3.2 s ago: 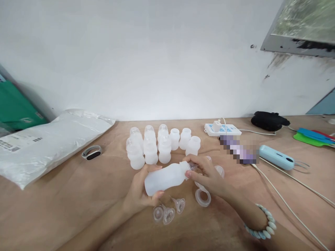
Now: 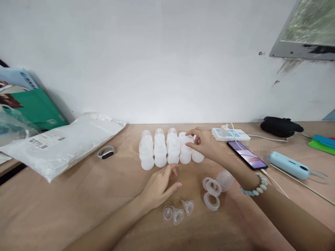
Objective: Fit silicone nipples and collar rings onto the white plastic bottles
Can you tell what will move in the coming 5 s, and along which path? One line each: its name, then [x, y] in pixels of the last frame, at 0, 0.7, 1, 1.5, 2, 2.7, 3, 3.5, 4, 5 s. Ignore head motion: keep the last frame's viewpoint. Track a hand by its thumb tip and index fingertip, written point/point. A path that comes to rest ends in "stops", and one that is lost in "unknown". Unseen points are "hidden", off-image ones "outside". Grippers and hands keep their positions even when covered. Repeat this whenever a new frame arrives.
white plastic bottle: [182, 137] [182, 137] [182, 137] [182, 137] [182, 137] [182, 137] [182, 137] [182, 137] [183, 136] [162, 171]
clear silicone nipple: [188, 206] [188, 206] [188, 206] [184, 187] [186, 190] stops
translucent collar ring: [214, 187] [213, 187] [210, 188] [195, 178] [186, 190] stops
left hand: [178, 181]/[179, 169] [187, 207]/[189, 201] [187, 204]/[185, 204] [181, 185]/[180, 186] [177, 189]/[181, 173] [188, 202]/[185, 191] [189, 204]/[185, 192] [188, 201]/[190, 177] [186, 192]/[187, 175] [158, 176]/[154, 171]
right hand: [187, 143]/[185, 137] [213, 190]/[213, 186] [212, 192]/[210, 188] [199, 181]/[188, 176] [186, 198]/[181, 184] [188, 184]/[188, 193] [189, 182]/[188, 192] [196, 165]/[194, 169] [187, 132]/[182, 132] [184, 195]/[186, 188]

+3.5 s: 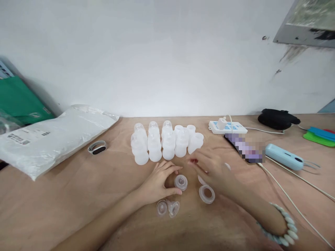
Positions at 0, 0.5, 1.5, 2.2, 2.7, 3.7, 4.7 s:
white plastic bottle: [178, 130] [178, 130] [153, 167] [162, 180] [166, 183] [166, 188] [154, 171]
clear silicone nipple: [181, 182] [180, 182] [180, 184] [188, 176] [194, 178] [194, 186] [178, 159]
translucent collar ring: [181, 183] [180, 183] [181, 185] [182, 176] [187, 180] [186, 186] [172, 162]
clear bottle cap: [227, 167] [227, 167] [227, 167] [227, 167] [227, 167] [227, 167] [219, 171]
left hand: [183, 195]/[185, 171] [181, 186]/[182, 169] [151, 171]/[147, 166] [154, 174]/[157, 179] [164, 183]/[159, 186] [160, 178]/[163, 192] [151, 170]/[150, 174]
right hand: [191, 159]/[189, 163] [183, 125]/[178, 126] [179, 189]/[181, 182] [185, 182]/[179, 170] [185, 189]/[181, 164] [185, 192]/[186, 185] [215, 162]/[226, 166]

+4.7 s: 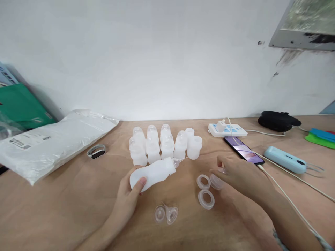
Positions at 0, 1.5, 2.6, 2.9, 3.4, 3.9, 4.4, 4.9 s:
white plastic bottle: [152, 175] [164, 220] [182, 154] [179, 138] [178, 133] stops
clear silicone nipple: [160, 213] [160, 213] [160, 213] [160, 213] [160, 213] [160, 213] [156, 195] [165, 182]
translucent collar ring: [171, 165] [190, 211] hidden hidden hidden hidden hidden hidden
translucent collar ring: [204, 182] [204, 182] [204, 182] [204, 182] [204, 182] [200, 182] [198, 178] [178, 181]
clear bottle cap: [219, 175] [199, 209] [185, 140] [178, 130] stops
left hand: [149, 174]/[148, 178] [161, 233]/[149, 201] [156, 187]/[156, 173] [156, 185]/[158, 174] [164, 198]/[168, 191] [169, 241]/[171, 211] [157, 199]/[156, 196] [167, 184]/[173, 180]
right hand: [215, 166]/[225, 170] [194, 200]/[187, 200] [183, 154]/[183, 141] [179, 147]/[180, 134] [197, 161]/[194, 163] [205, 177]/[204, 186] [201, 179]/[199, 179] [181, 184]/[172, 173]

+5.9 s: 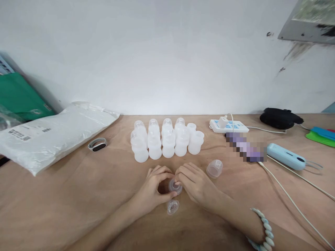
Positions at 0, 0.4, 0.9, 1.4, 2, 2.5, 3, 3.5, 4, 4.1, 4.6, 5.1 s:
white plastic bottle: [196, 143] [196, 143] [207, 137] [163, 175] [153, 165] [160, 169] [166, 174] [163, 168] [163, 172] [165, 175] [166, 175] [162, 170]
clear silicone nipple: [175, 185] [176, 184] [176, 186] [176, 186] [186, 164] [187, 167] [194, 171] [189, 162] [189, 169] [191, 169] [193, 168] [186, 159]
translucent collar ring: [175, 186] [176, 185] [176, 187] [176, 187] [181, 164] [181, 166] [187, 171] [182, 163] [183, 170] [184, 171] [186, 169] [179, 162]
clear bottle cap: [215, 168] [215, 168] [215, 168] [215, 168] [215, 168] [215, 168] [215, 168] [215, 168] [215, 168] [215, 168] [215, 168] [216, 158]
left hand: [176, 194]/[178, 186] [176, 192]/[178, 173] [169, 178]/[171, 169] [159, 184]/[150, 160] [151, 169]/[145, 159] [155, 170]/[155, 163] [163, 181]/[157, 165] [160, 172]/[154, 161] [162, 177]/[156, 164] [163, 182]/[157, 166] [164, 184]/[159, 168] [162, 176]/[153, 164]
right hand: [179, 178]/[178, 188] [185, 165]/[182, 164] [213, 135]/[213, 139] [182, 173]/[184, 177] [182, 169]/[179, 161] [186, 173]/[178, 161] [187, 159]/[185, 163] [193, 154]/[181, 168] [180, 175]/[179, 167] [182, 173]/[182, 171] [188, 161]/[186, 164] [215, 157]/[218, 157]

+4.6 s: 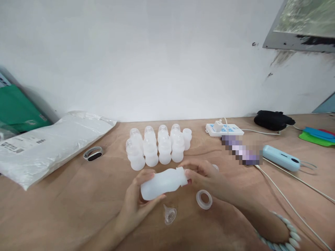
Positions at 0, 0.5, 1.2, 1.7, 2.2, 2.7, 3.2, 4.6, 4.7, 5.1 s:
white plastic bottle: [162, 183] [158, 178] [158, 184] [158, 184] [158, 183] [167, 185] [198, 153] [189, 147] stops
white plastic bottle: [187, 139] [187, 139] [187, 139] [187, 139] [187, 139] [187, 139] [187, 139] [219, 121] [209, 134] [160, 181]
clear silicone nipple: [189, 174] [182, 165] [187, 172] [188, 173] [186, 171] [186, 168] hidden hidden hidden hidden
translucent collar ring: [182, 176] [175, 169] [179, 174] [179, 175] [178, 174] [180, 174] [205, 144] hidden hidden hidden
clear bottle cap: [215, 169] [211, 164] [187, 171] [186, 173] [184, 172] [186, 168] [208, 141] [192, 135] stops
left hand: [160, 192]/[154, 177] [158, 185]/[149, 173] [159, 190]/[151, 177] [158, 190]/[151, 178] [158, 189]/[151, 177] [167, 195]/[163, 183] [159, 180]/[163, 174] [161, 183]/[163, 175] [161, 188]/[161, 171] [158, 190]/[152, 173]
right hand: [183, 168]/[182, 171] [210, 162]/[214, 162] [185, 177]/[182, 169] [182, 180]/[179, 170] [181, 178]/[178, 168] [178, 181]/[178, 163] [197, 154]/[203, 151] [227, 127]/[225, 127] [222, 142]/[220, 145] [183, 184]/[181, 177]

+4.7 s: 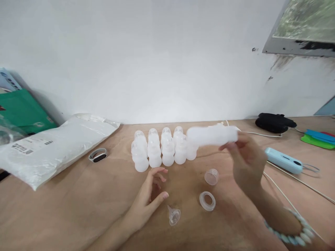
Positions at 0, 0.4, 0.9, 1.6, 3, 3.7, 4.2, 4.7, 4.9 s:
white plastic bottle: [211, 136] [164, 182] [169, 177] [164, 175] stops
clear silicone nipple: [174, 216] [174, 216] [174, 216] [174, 216] [186, 203] [183, 208] [185, 210] stops
translucent collar ring: [207, 201] [207, 201] [207, 201] [201, 198] [190, 188] [182, 207] [185, 210] [184, 214] [184, 214]
left hand: [165, 188]/[164, 172] [162, 191]/[156, 174] [166, 185]/[166, 173] [166, 185]/[157, 168] [175, 212]/[186, 207] [167, 206]/[170, 216] [174, 210]/[171, 213] [184, 222]/[181, 213] [183, 222]/[179, 214]
right hand: [224, 144]/[222, 146] [187, 185]/[185, 178] [200, 188]/[203, 190] [203, 203]/[200, 199] [192, 195]/[186, 194] [184, 220]/[180, 212] [184, 216]/[186, 209] [182, 209]/[183, 214] [182, 205]/[183, 212]

